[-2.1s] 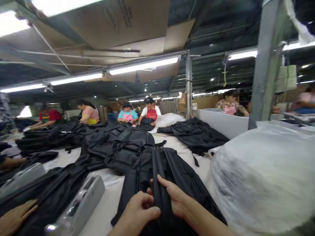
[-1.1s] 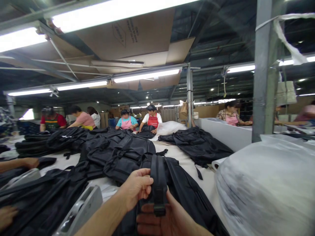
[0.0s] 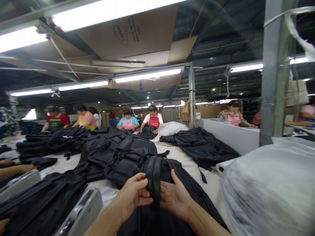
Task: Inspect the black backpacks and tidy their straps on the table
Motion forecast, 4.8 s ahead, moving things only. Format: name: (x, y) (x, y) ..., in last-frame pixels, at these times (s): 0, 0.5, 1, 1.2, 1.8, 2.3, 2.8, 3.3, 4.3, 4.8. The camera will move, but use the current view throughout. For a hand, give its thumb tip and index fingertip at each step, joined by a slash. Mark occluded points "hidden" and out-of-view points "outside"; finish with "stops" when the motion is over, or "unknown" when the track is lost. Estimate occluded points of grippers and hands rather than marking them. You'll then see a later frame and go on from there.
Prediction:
left hand: (152, 180)/(149, 179) (153, 177)/(152, 185) (167, 209)/(159, 221) (168, 210)/(161, 215) (167, 213)/(164, 214) (158, 210)/(157, 203) (159, 207)/(158, 204) (159, 221)/(157, 207) (161, 200)/(162, 200) (160, 203)/(160, 199)
right hand: (169, 170)/(154, 181) (165, 166)/(151, 180) (161, 189)/(160, 190) (160, 190)/(160, 191) (157, 193)/(158, 195) (162, 198)/(153, 192) (158, 186)/(157, 181) (162, 180)/(158, 186) (157, 185)/(158, 181) (158, 179)/(160, 183)

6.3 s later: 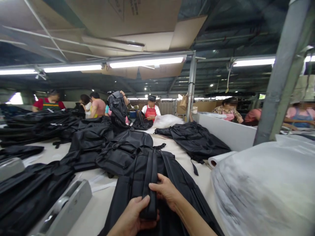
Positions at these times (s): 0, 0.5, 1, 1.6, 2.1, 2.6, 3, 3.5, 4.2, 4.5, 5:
black backpack: (157, 193) (152, 196) (148, 190) (141, 176) (140, 183) (152, 196) (155, 200) (154, 200) (162, 197) stops
white serrated plastic tie: hidden hidden hidden hidden (129, 163) (174, 190) (179, 206) (170, 217) (162, 195) (163, 199) (155, 195)
left hand: (151, 194)/(153, 201) (143, 191)/(151, 198) (149, 199)/(151, 201) (60, 190)/(74, 188) (121, 191)/(127, 192) (146, 190)/(147, 194) (143, 187)/(146, 192) (147, 187)/(147, 193) (147, 181)/(145, 187) (150, 183)/(146, 188) (146, 186)/(148, 189)
right hand: (149, 186)/(149, 178) (149, 192)/(146, 179) (152, 204)/(147, 183) (107, 192)/(100, 194) (124, 164)/(123, 166) (167, 189)/(171, 190) (169, 213)/(168, 207) (166, 209)/(161, 211) (149, 182)/(150, 188) (148, 183)/(149, 183) (146, 173)/(144, 175)

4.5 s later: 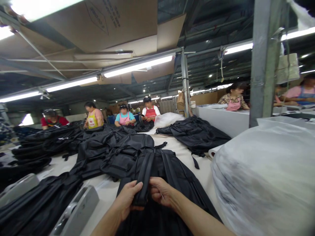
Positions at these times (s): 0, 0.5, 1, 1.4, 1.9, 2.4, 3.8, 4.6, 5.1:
black backpack: (158, 193) (158, 193) (157, 196) (157, 199) (154, 192) (154, 192) (149, 192) stops
white serrated plastic tie: (160, 195) (154, 192) (160, 188) (160, 200) (156, 195) (154, 193) (141, 191) (144, 192) (148, 199)
left hand: (146, 181)/(145, 186) (144, 185)/(147, 187) (146, 190)/(146, 195) (145, 189)/(149, 193) (145, 188)/(151, 194) (145, 192)/(147, 192) (142, 200)/(138, 186) (146, 206)/(148, 192) (146, 206)/(148, 197)
right hand: (145, 181)/(146, 182) (143, 173)/(142, 175) (147, 175)/(150, 183) (143, 187)/(144, 183) (148, 195)/(151, 196) (145, 192)/(148, 191) (141, 190)/(141, 192) (145, 191)/(139, 188) (143, 193)/(145, 197)

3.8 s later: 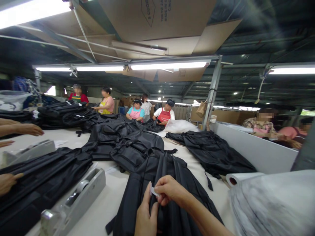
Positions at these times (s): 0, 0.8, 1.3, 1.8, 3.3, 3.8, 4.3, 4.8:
black backpack: (162, 195) (163, 197) (162, 197) (162, 196) (168, 162) (170, 162) (167, 192) (163, 197)
white serrated plastic tie: (154, 191) (158, 193) (161, 203) (158, 198) hidden hidden (154, 193) (158, 198)
left hand: (154, 201)/(150, 185) (157, 209)/(160, 195) (157, 209)/(160, 200) (156, 207)/(157, 201) unknown
right hand: (155, 191)/(155, 193) (160, 194)/(152, 188) (157, 195)/(158, 199) (160, 192)/(156, 191) (144, 163)/(144, 161) (137, 161)/(134, 159) (158, 188)/(157, 191) (152, 187)/(155, 190)

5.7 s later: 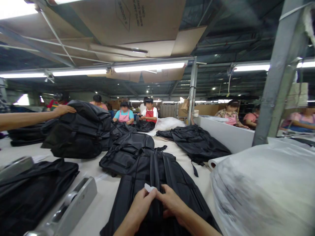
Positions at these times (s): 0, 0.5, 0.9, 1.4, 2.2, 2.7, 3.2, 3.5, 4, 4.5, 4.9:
black backpack: (157, 193) (158, 191) (163, 207) (159, 208) (166, 199) (165, 194) (165, 195) (167, 198) (165, 197) (160, 189) (160, 191)
white serrated plastic tie: (151, 189) (148, 196) (151, 195) stops
left hand: (155, 189)/(157, 192) (154, 193)/(151, 199) (149, 193)/(146, 187) outside (184, 168)/(184, 172) (191, 192)/(187, 188) (187, 172)/(180, 174) (184, 173)/(176, 171) (184, 164)/(173, 171) (182, 191)/(178, 197) (178, 191)/(174, 197)
right hand: (154, 188)/(158, 187) (151, 194)/(152, 187) (188, 189)/(190, 197) (177, 207)/(176, 186) (208, 197)/outside (190, 168)/(177, 188) (187, 180)/(184, 218) (196, 182)/(204, 220) (195, 173)/(174, 200) (183, 166)/(170, 180) (182, 168)/(168, 181)

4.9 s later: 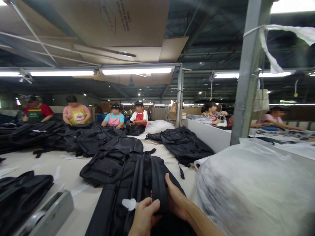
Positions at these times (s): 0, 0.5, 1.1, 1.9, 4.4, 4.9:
black backpack: (142, 200) (142, 200) (138, 207) (139, 209) hidden hidden
white serrated plastic tie: hidden hidden hidden hidden (109, 169) (150, 173)
left hand: (160, 198)/(156, 205) (161, 208)/(156, 209) (160, 197)/(162, 207) (160, 203)/(165, 206) unknown
right hand: (166, 173)/(151, 188) (164, 174)/(151, 186) (160, 184)/(156, 191) (160, 189)/(156, 195) (104, 169)/(107, 170) (148, 175)/(154, 178)

